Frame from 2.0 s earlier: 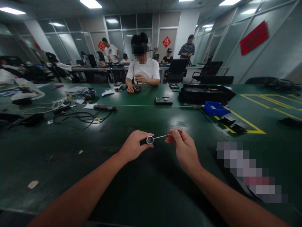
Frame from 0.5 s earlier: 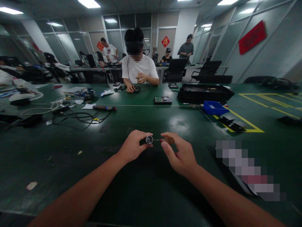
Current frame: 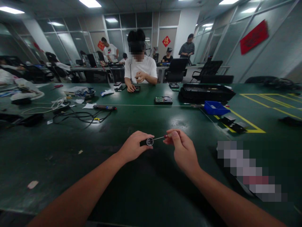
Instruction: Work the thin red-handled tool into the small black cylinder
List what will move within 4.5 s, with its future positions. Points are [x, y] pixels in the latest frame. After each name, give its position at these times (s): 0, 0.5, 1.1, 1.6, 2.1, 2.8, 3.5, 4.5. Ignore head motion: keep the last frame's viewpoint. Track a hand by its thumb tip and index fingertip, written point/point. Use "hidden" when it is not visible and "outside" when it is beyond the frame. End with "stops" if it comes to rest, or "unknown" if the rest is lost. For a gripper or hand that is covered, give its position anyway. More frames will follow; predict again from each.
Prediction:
thin red-handled screwdriver: [165, 137] [166, 136] [163, 144] [162, 141] [166, 134] [164, 141] [163, 136] [166, 138]
right hand: [172, 130]/[167, 132] [174, 132]/[168, 132] [158, 144]/[168, 150] [165, 140]/[161, 136] [176, 127]/[171, 130] [162, 139]/[168, 145] [168, 133]/[166, 132] [170, 133]/[168, 134]

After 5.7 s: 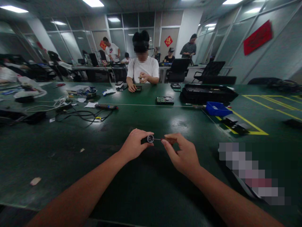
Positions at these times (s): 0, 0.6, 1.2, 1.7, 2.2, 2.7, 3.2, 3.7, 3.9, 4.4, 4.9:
thin red-handled screwdriver: [165, 141] [168, 136] [166, 137] [164, 142] [164, 141] [168, 135] stops
small round connector insert: [151, 139] [151, 139] [150, 138] [150, 138] [150, 138] [151, 139] [151, 139] [151, 141] [152, 141] [152, 142] [156, 149]
right hand: [164, 142]/[164, 141] [175, 128]/[171, 131] [170, 134]/[166, 133] [161, 142]/[168, 148] [164, 144]/[159, 142] [176, 128]/[171, 132] [173, 131]/[170, 132] [173, 132]/[170, 132] [171, 133]/[168, 134] [174, 132]/[171, 134] [172, 134]/[169, 134]

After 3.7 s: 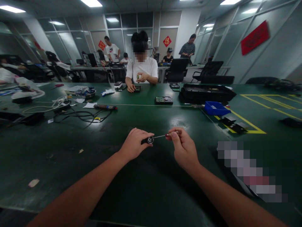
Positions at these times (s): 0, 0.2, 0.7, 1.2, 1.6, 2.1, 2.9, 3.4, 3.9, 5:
small black cylinder with silver rim: [147, 141] [147, 141] [147, 142] [147, 140] [146, 136] [147, 138] [148, 140] [149, 144] [151, 146] [145, 136]
thin red-handled screwdriver: [167, 136] [166, 137] [168, 137] [168, 137] [169, 133] [167, 137] [164, 142] [166, 145] [164, 140] [169, 134]
small round connector insert: [151, 141] [151, 141] [151, 142] [155, 149] [155, 149] [155, 148] [157, 140] [154, 143] hidden [147, 135]
left hand: [152, 145]/[154, 135] [152, 146]/[155, 137] [151, 146]/[154, 137] [151, 145]/[153, 135] [151, 141]/[151, 131] [152, 142]/[152, 133] [154, 145]/[155, 136] [156, 148]/[158, 140] [156, 151]/[159, 141] [150, 140]/[151, 131]
right hand: [172, 132]/[169, 132] [170, 133]/[167, 133] [173, 132]/[170, 134] [171, 133]/[168, 134] [171, 135]/[167, 134] [156, 152]/[155, 148] [162, 142]/[154, 139] [157, 143]/[153, 143] [158, 142]/[159, 138] [165, 135]/[163, 136]

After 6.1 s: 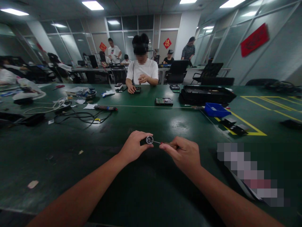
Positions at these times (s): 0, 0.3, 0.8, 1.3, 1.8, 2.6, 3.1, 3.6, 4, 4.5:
thin red-handled screwdriver: [163, 144] [163, 143] [164, 137] [166, 136] [164, 143] [163, 142] [167, 136] [164, 139] stops
right hand: [160, 144]/[172, 152] [163, 144]/[160, 142] [170, 133]/[166, 133] [172, 132]/[168, 132] [161, 141]/[172, 150] [165, 141]/[162, 142] [176, 128]/[172, 131] [167, 137]/[165, 135] [164, 138]/[167, 143] [167, 139]/[163, 138]

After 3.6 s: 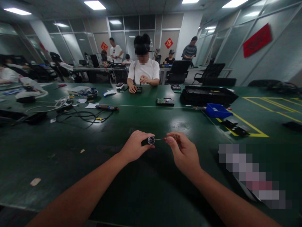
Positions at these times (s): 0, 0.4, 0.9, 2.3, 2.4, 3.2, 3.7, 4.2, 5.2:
right hand: [169, 137]/[167, 136] [166, 138]/[168, 143] [168, 139]/[165, 138] [170, 136]/[166, 134] [165, 139]/[165, 139] [166, 143]/[162, 140] [176, 129]/[171, 133] [172, 135]/[169, 134] [164, 140]/[169, 146]

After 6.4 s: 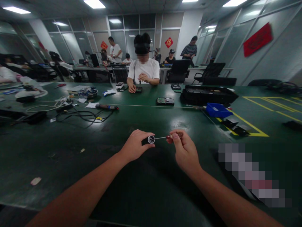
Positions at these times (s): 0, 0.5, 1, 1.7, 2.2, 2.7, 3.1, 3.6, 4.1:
thin red-handled screwdriver: [168, 137] [165, 143] [164, 141] [164, 143] [165, 140] [168, 138] [167, 137] [166, 138] [165, 138]
right hand: [174, 133]/[170, 134] [163, 141]/[170, 148] [165, 144]/[162, 141] [164, 142]/[161, 142] [170, 137]/[168, 131] [174, 130]/[171, 134] [173, 132]/[170, 133] [167, 137]/[168, 136] [169, 136]/[167, 133]

